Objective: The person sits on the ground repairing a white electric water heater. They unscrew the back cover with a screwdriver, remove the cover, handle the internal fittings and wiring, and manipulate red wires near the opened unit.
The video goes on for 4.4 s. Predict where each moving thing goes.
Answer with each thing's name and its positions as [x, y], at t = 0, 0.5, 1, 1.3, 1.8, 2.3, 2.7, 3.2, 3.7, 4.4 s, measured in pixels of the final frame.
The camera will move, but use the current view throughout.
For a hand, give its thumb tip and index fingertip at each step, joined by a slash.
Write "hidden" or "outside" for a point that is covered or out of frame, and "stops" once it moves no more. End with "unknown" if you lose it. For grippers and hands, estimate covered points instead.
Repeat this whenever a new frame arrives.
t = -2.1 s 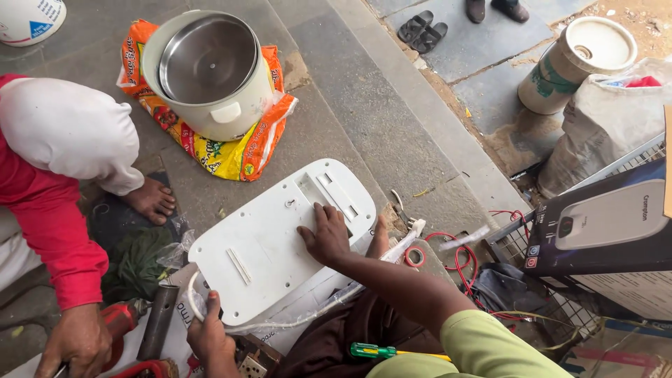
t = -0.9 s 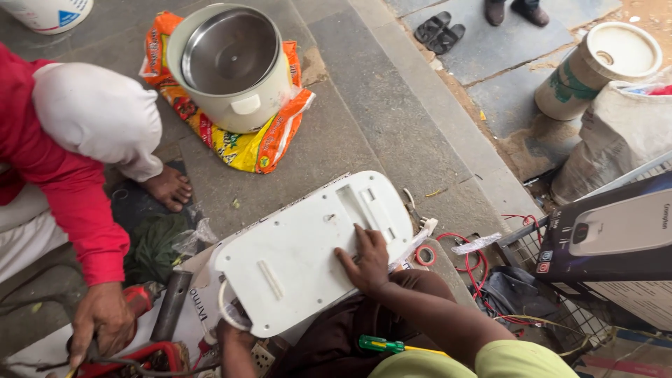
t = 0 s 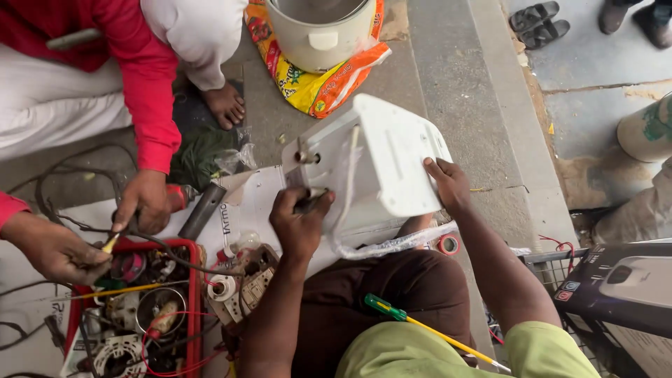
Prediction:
white electric water heater: [368, 168] [371, 171] [370, 173] [375, 176] [406, 174] [412, 192] [414, 200] [412, 196] [403, 193] [397, 183]
left hand: [330, 196]/[311, 195] [350, 190]/[330, 189] [347, 189]/[333, 192] [368, 194]/[319, 152] [390, 174]/[356, 131] [385, 196]/[359, 150] [382, 209]/[351, 166] [390, 224]/[338, 193] [383, 213]/[356, 178] [385, 208]/[355, 194]
right hand: [430, 161]/[424, 164] [386, 159]/[402, 108] [392, 167]/[400, 106] [401, 167]/[389, 136] [476, 79]/[440, 91] [487, 106]/[504, 92] [474, 118]/[480, 103] [463, 203]/[480, 175] [566, 196]/[573, 187] [418, 221]/[422, 206]

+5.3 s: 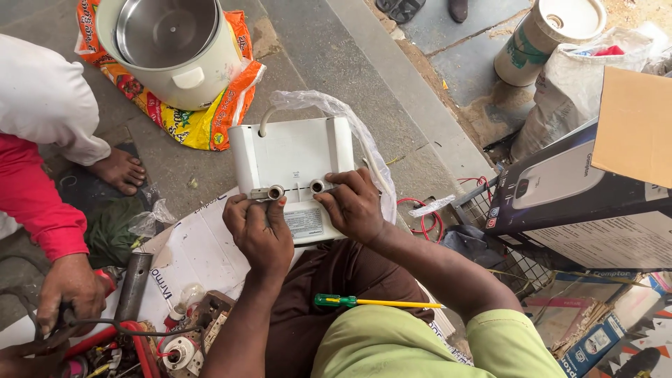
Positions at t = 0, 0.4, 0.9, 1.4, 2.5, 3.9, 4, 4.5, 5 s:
white electric water heater: [294, 176] [294, 183] [301, 193] [284, 212] [250, 229] [272, 226] [275, 226] [284, 218] [279, 220]
left hand: [283, 198]/[274, 205] [279, 199]/[266, 216] [288, 220]/[277, 224] [257, 257]/[227, 244] [215, 287]/[194, 278] [204, 269]/[201, 266] [202, 265]/[199, 262] [171, 300]/[172, 296] [226, 269]/[215, 279]
right hand: [318, 197]/[332, 197] [317, 194]/[329, 201] [342, 140]/[349, 115] [339, 191]/[334, 186] [364, 233]/[360, 231] [342, 169]/[354, 181] [341, 168]/[353, 181] [346, 165]/[355, 175] [344, 167]/[354, 175]

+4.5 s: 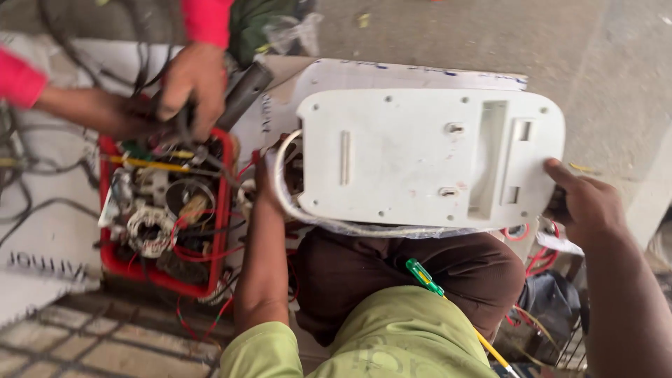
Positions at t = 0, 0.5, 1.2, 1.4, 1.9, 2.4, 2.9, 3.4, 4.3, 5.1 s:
white electric water heater: [425, 158] [419, 156] [422, 160] [422, 161] [423, 165] [421, 149] [415, 154] [416, 156] [412, 153] [400, 154]
left hand: [270, 143]/[271, 137] [335, 163]/[317, 159] [327, 163]/[301, 164] [327, 162]/[302, 164] [321, 165]/[294, 164] [319, 154]/[301, 155] [327, 136]/[301, 138] [327, 139]/[295, 146] [315, 197]/[303, 191] [323, 188]/[302, 173]
right hand: [552, 164]/[544, 178] [543, 160]/[541, 176] [545, 157]/[546, 179] [540, 160]/[539, 174] [547, 166]/[543, 180] [547, 159]/[549, 164] [536, 167]/[542, 172] [530, 167]/[541, 175] [535, 158]/[543, 166] [408, 159]/[472, 116]

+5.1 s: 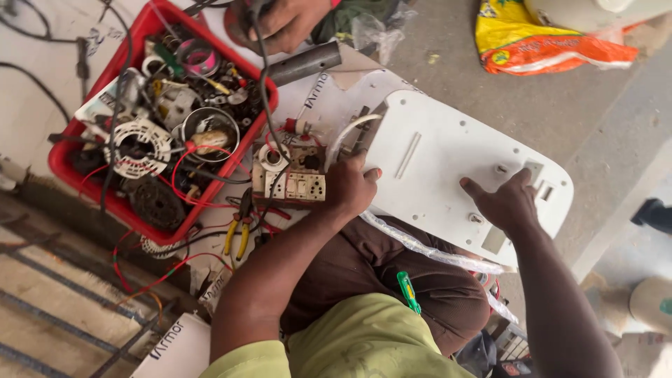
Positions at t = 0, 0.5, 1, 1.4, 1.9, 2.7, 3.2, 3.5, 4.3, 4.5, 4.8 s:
white electric water heater: [460, 176] [462, 174] [463, 175] [434, 183] [521, 236] [559, 254] [647, 280] [638, 263] [618, 252] [609, 255] [602, 263]
left hand: [380, 172]/[363, 149] [402, 146]/[377, 132] [409, 160]/[373, 134] [458, 235]/[434, 176] [500, 256]/[488, 216] [567, 254]/[604, 235] [639, 262]/[658, 249] [648, 264]/[663, 206] [605, 243]/[623, 185] [602, 256]/[616, 200] [602, 261]/[612, 202]
right hand: [461, 184]/[522, 178] [467, 192]/[482, 214] [493, 186]/[497, 209] [516, 190]/[500, 206] [457, 272]/[512, 239] [620, 294]/[625, 281] [666, 312]/outside [632, 284]/[655, 276] outside [651, 282]/[660, 279] [635, 295]/[671, 297]

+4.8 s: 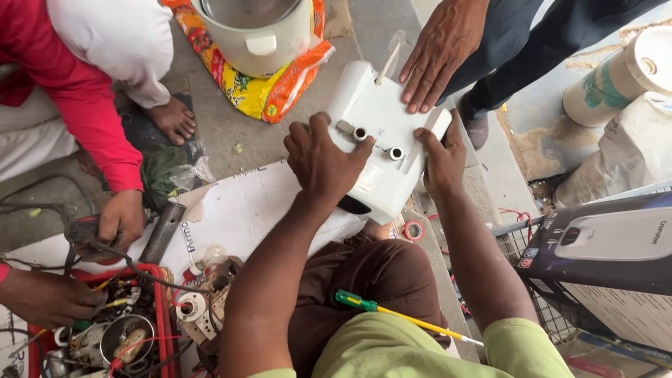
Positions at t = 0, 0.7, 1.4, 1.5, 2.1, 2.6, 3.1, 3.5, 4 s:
white electric water heater: [382, 142] [368, 195] [363, 191] [365, 190] [363, 188] [341, 220] [306, 232] [311, 226] [313, 224]
left hand: [367, 146]/[325, 120] [356, 225]/[318, 198] [345, 221]/[326, 214] [346, 221]/[327, 214] [350, 224]/[327, 215] [316, 292]/[291, 283] [259, 329]/[250, 313] [230, 311]/[211, 288] [221, 308]/[211, 279]
right hand: [421, 134]/[448, 109] [410, 169]/[442, 133] [392, 218]/[395, 207] [393, 215]/[397, 208] [390, 216]/[395, 215] [366, 302]/[365, 298] [350, 353]/[352, 354] [332, 273]/[326, 248] [346, 303]/[342, 279]

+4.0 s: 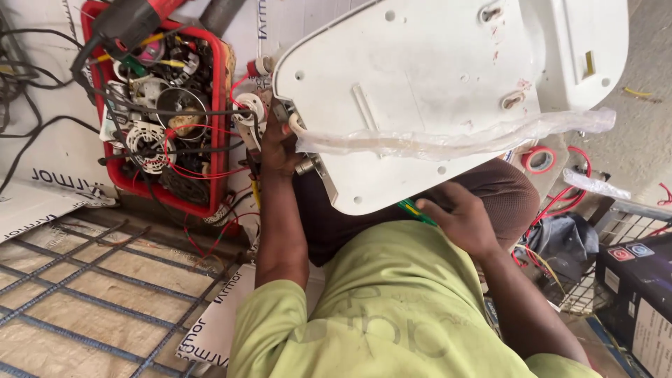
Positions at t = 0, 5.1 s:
white electric water heater: [441, 94] [426, 76]
left hand: [291, 131]/[290, 88] [306, 124]/[300, 87]

